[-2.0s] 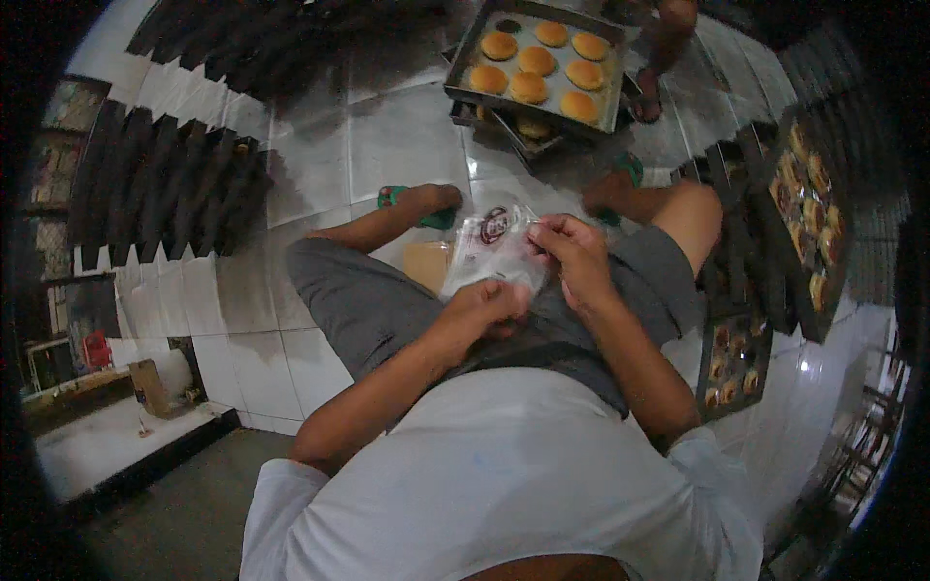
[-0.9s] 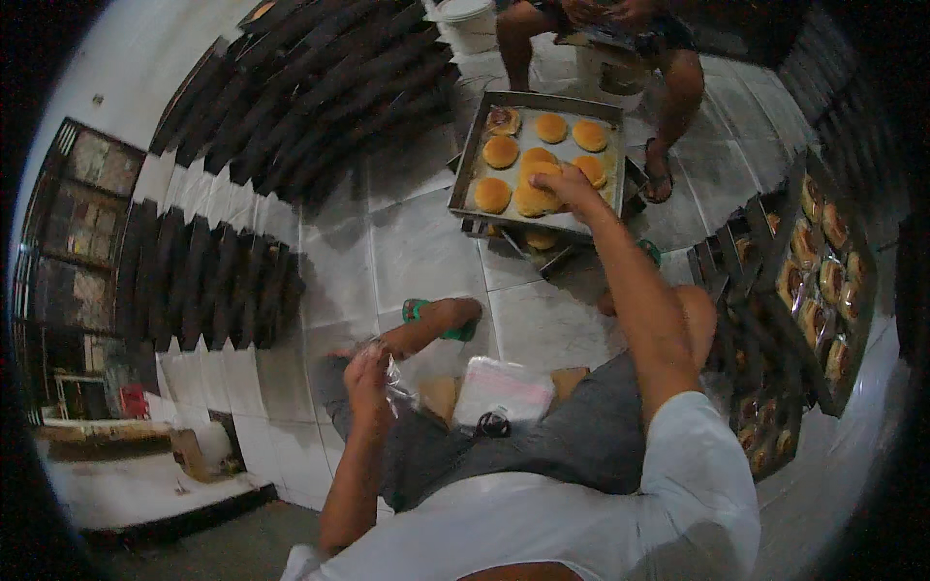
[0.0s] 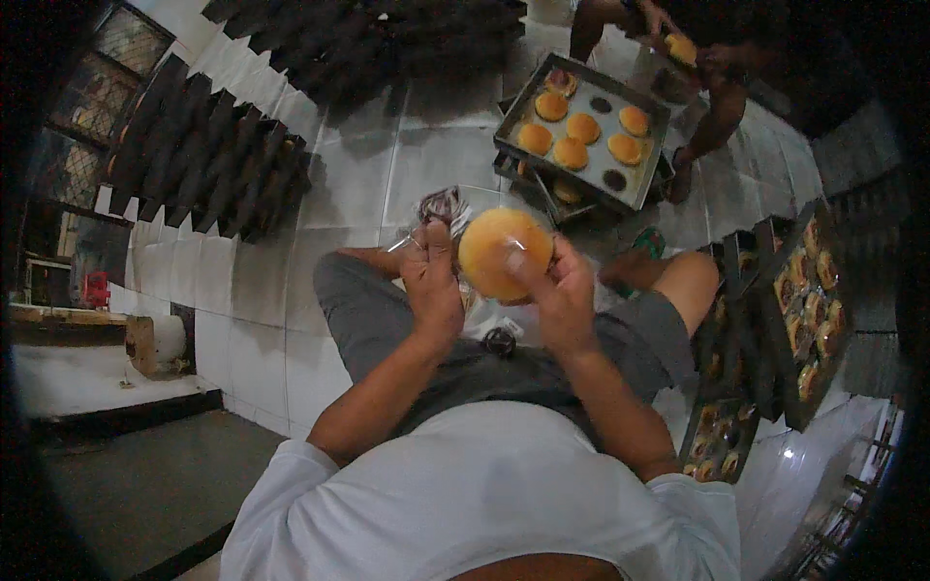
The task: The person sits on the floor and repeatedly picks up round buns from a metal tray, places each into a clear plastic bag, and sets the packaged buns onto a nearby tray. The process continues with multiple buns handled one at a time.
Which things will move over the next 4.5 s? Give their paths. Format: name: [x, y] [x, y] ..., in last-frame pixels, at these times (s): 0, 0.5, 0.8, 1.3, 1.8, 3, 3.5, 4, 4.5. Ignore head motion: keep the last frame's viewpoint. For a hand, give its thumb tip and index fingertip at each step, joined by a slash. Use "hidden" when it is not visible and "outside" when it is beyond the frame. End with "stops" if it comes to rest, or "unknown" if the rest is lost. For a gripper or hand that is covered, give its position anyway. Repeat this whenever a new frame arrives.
round golden bun: [503, 253] [484, 252] [502, 266] [536, 252] [566, 266] [634, 338] [655, 305] [608, 345] [635, 182]
clear printed plastic bag: [440, 221] [460, 214] [492, 235] [522, 267] [553, 270] [628, 327] [648, 301] [605, 341] [634, 182]
left hand: [439, 225]/[456, 228] [425, 248]/[462, 236] [453, 264]/[486, 253] [440, 269]/[492, 295] [479, 217]/[570, 224] [597, 280]/[598, 284] [598, 268]/[593, 275] [573, 348]/[558, 340] [496, 321]/[506, 305]
right hand: [513, 259]/[530, 230] [483, 295]/[496, 251] [506, 270]/[514, 244] [531, 275]/[539, 271] [501, 347]/[510, 334] [675, 318]/[664, 323] [683, 331]/[679, 340] [658, 357]/[663, 348] [625, 202]/[631, 174]

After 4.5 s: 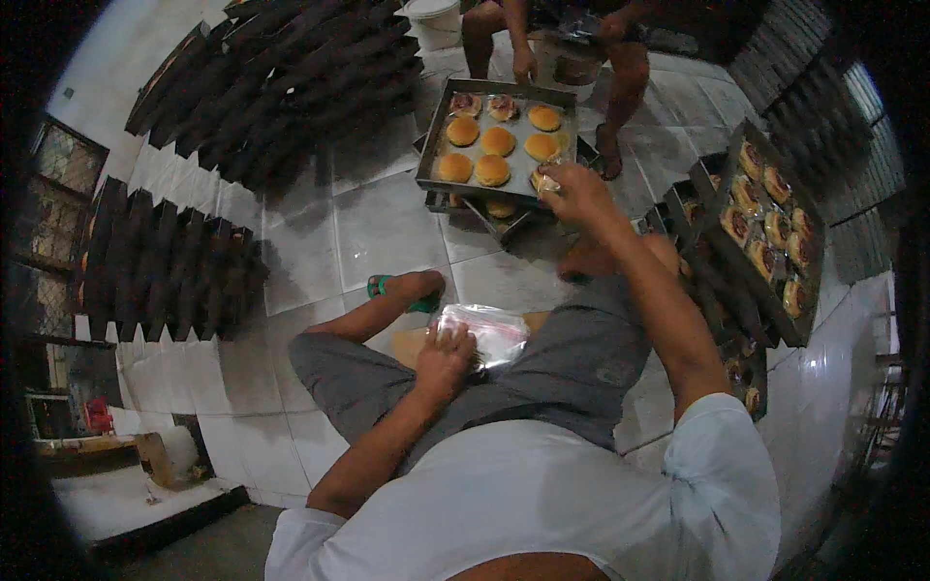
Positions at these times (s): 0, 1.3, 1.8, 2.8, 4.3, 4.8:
round golden bun: [491, 170] [491, 170] [491, 170] [491, 170] [425, 279] [399, 314]
clear printed plastic bag: [482, 337] [401, 276] [400, 293] [348, 334] [363, 269] [386, 277]
clear printed plastic bag: hidden hidden [459, 318] [451, 349] stops
left hand: [462, 351]/[467, 335] [397, 286]/[417, 273] [419, 302]/[421, 311] [337, 334]/[347, 329] [369, 287]/[390, 283] [360, 303]/[409, 281]
right hand: [544, 203]/[542, 173] [454, 260]/[451, 263] [474, 292]/[471, 294] [506, 154]/[514, 166] [437, 285]/[434, 266] [412, 363]/[411, 304]

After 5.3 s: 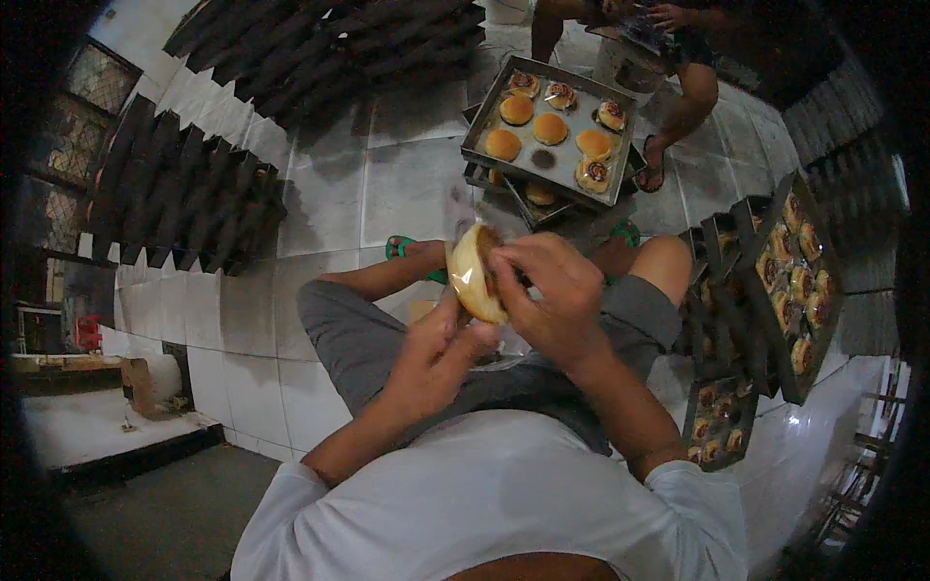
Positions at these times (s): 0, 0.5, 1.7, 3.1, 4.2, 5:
round golden bun: [477, 273] [506, 252] [596, 338] [581, 289] [546, 158] [546, 158]
round golden bun: [501, 144] [501, 144] [501, 144] [501, 144] [501, 144] [466, 154]
clear printed plastic bag: [471, 247] [501, 270] [595, 327] [580, 289] [546, 158] [546, 158]
clear printed plastic bag: [474, 329] [474, 329] [474, 329] [474, 329] [422, 253] [391, 225]
left hand: [470, 296]/[489, 287] [458, 237]/[521, 246] [593, 287]/[592, 291] [536, 344]/[540, 320] [402, 251]/[409, 256] [379, 241]/[390, 237]
right hand: [494, 267]/[503, 251] [513, 309]/[513, 298] [647, 316]/[644, 313] [599, 306]/[619, 267] [469, 218]/[475, 227] [466, 143]/[473, 142]

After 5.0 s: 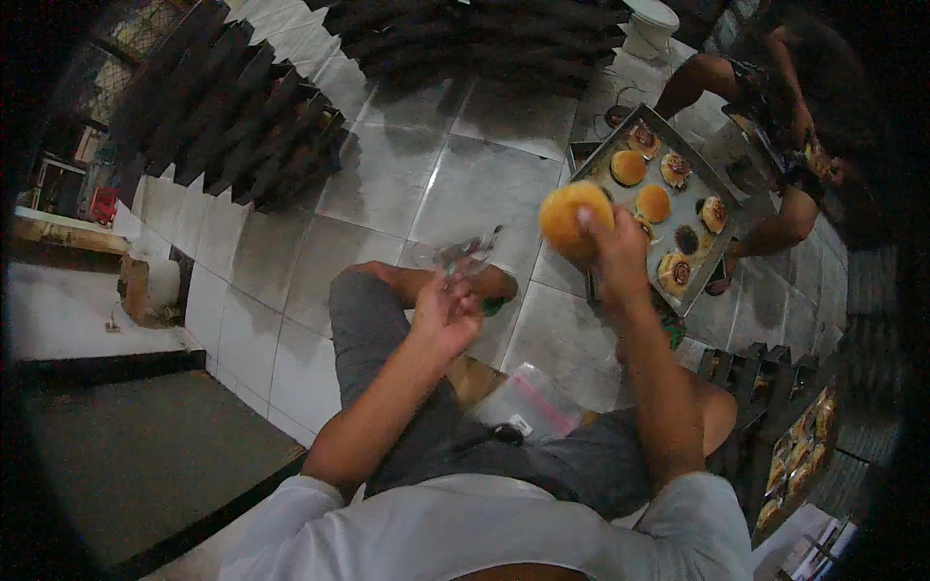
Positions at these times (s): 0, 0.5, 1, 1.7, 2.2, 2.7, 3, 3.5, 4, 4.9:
round golden bun: [575, 218] [527, 359] [571, 378] [527, 373] [565, 352] [570, 361] [556, 344] [608, 436] [644, 427] [718, 240]
clear printed plastic bag: [462, 261] [494, 270] [482, 308] [524, 358] [547, 373] [564, 372] [558, 345] [617, 429] [651, 421] [718, 240]
left hand: [441, 273]/[455, 274] [447, 305]/[498, 294] [553, 431]/[548, 366] [527, 400]/[553, 378] [482, 330]/[544, 350] [538, 348]/[608, 363] [529, 340]/[589, 354] [642, 414]/[633, 407] [636, 422]/[632, 422] [512, 400]/[527, 381]
right hand: [585, 213]/[588, 208] [527, 400]/[553, 366] [575, 442]/[590, 385] [546, 409]/[561, 382] [565, 416]/[574, 404] [512, 470]/[525, 466] [561, 553]/[576, 527] [668, 458]/[664, 449] [683, 489]/[680, 495] [724, 296]/[763, 275]

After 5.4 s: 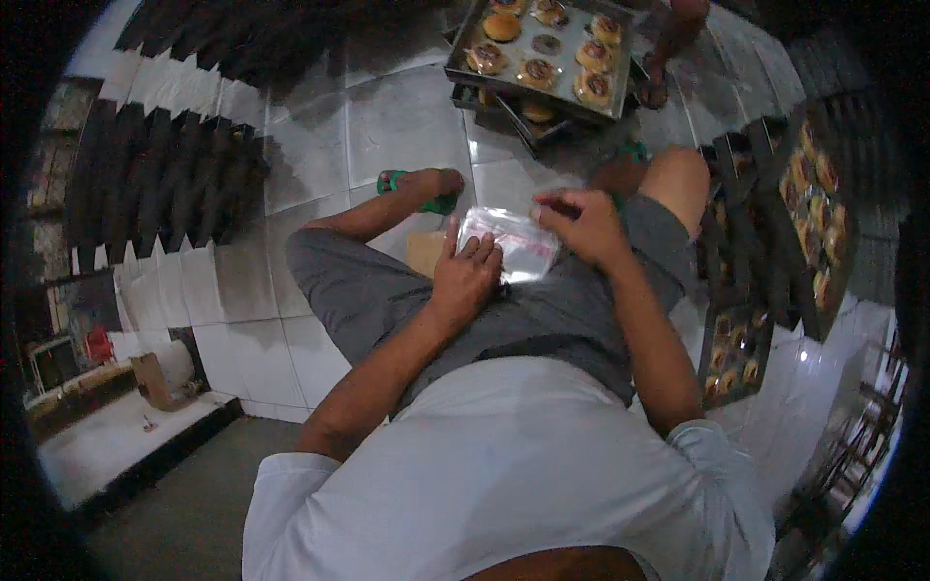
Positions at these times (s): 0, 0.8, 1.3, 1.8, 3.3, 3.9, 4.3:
round golden bun: [593, 89] [593, 89] [593, 89] [593, 89] [841, 298] [849, 302] [849, 302]
round golden bun: [538, 73] [538, 73] [538, 73] [538, 73] [843, 221] [853, 240] [853, 240]
round golden bun: [485, 58] [485, 58] [485, 58] [485, 58] [832, 142] [847, 178] [847, 178]
clear printed plastic bag: [593, 89] [593, 89] [593, 89] [593, 89] [841, 298] [849, 302] [849, 302]
clear printed plastic bag: [538, 73] [538, 73] [538, 73] [538, 73] [843, 221] [853, 240] [853, 240]
clear printed plastic bag: [485, 58] [485, 58] [485, 58] [485, 58] [832, 142] [847, 178] [847, 178]
clear printed plastic bag: [504, 247] [442, 184] [300, 255] [316, 265] [356, 193] [360, 208] [364, 209]
clear printed plastic bag: hidden [488, 165] [509, 251] [502, 248] stops
square metal baking tray: [542, 46] [542, 46] [542, 46] [542, 46] [846, 204] [843, 213] [843, 213]
left hand: [490, 266]/[497, 250] [469, 204]/[475, 216] [302, 250]/[304, 248] [306, 268]/[306, 258] [350, 200]/[361, 199] [353, 217]/[361, 208] [354, 219]/[362, 214]
right hand: [536, 220]/[540, 203] [524, 212]/[515, 213] [560, 230]/[576, 209] [624, 88]/[639, 104] [824, 330]/[823, 320] [755, 278]/[738, 271] [801, 228]/[780, 223]

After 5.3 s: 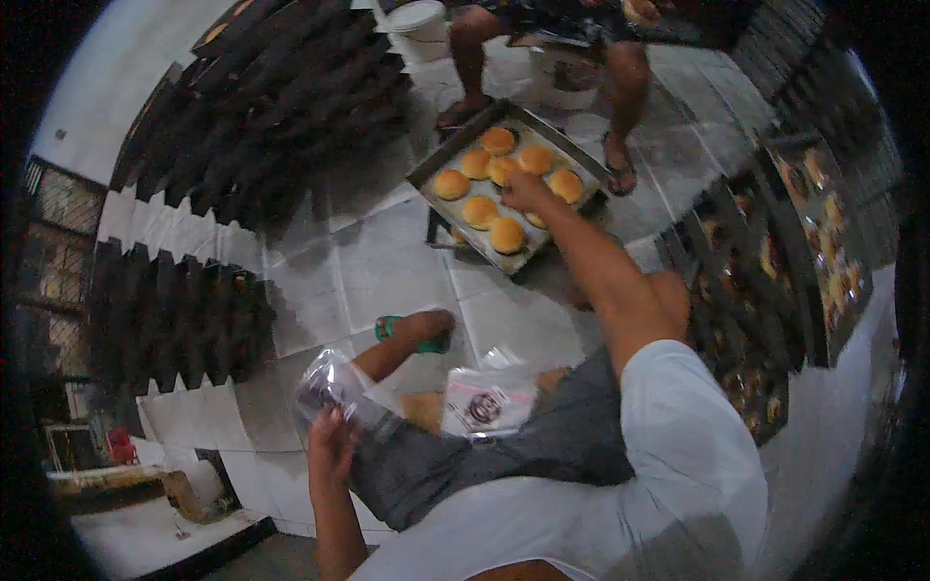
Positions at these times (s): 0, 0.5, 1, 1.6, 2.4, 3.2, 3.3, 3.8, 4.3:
round golden bun: [506, 234] [501, 254] [469, 238] [422, 356] [435, 386] [474, 387] [458, 394] [464, 362] [434, 405]
clear printed plastic bag: [334, 395] [329, 424] [325, 408] [343, 346] [372, 360] [385, 357] [390, 356] [404, 355] [422, 385]
left hand: [334, 416]/[337, 403] [316, 437]/[319, 430] [320, 392]/[329, 388] [341, 362]/[379, 344] [361, 374]/[409, 358] [357, 367]/[400, 354] [370, 368]/[409, 356] [381, 386]/[418, 359] [399, 391]/[437, 371]
right hand: [501, 201]/[505, 194] [487, 247]/[500, 227] [464, 230]/[464, 230] [421, 367]/[436, 326] [437, 393]/[448, 358] [474, 393]/[481, 366] [460, 403]/[469, 375] [463, 390]/[480, 340] [445, 399]/[439, 375]

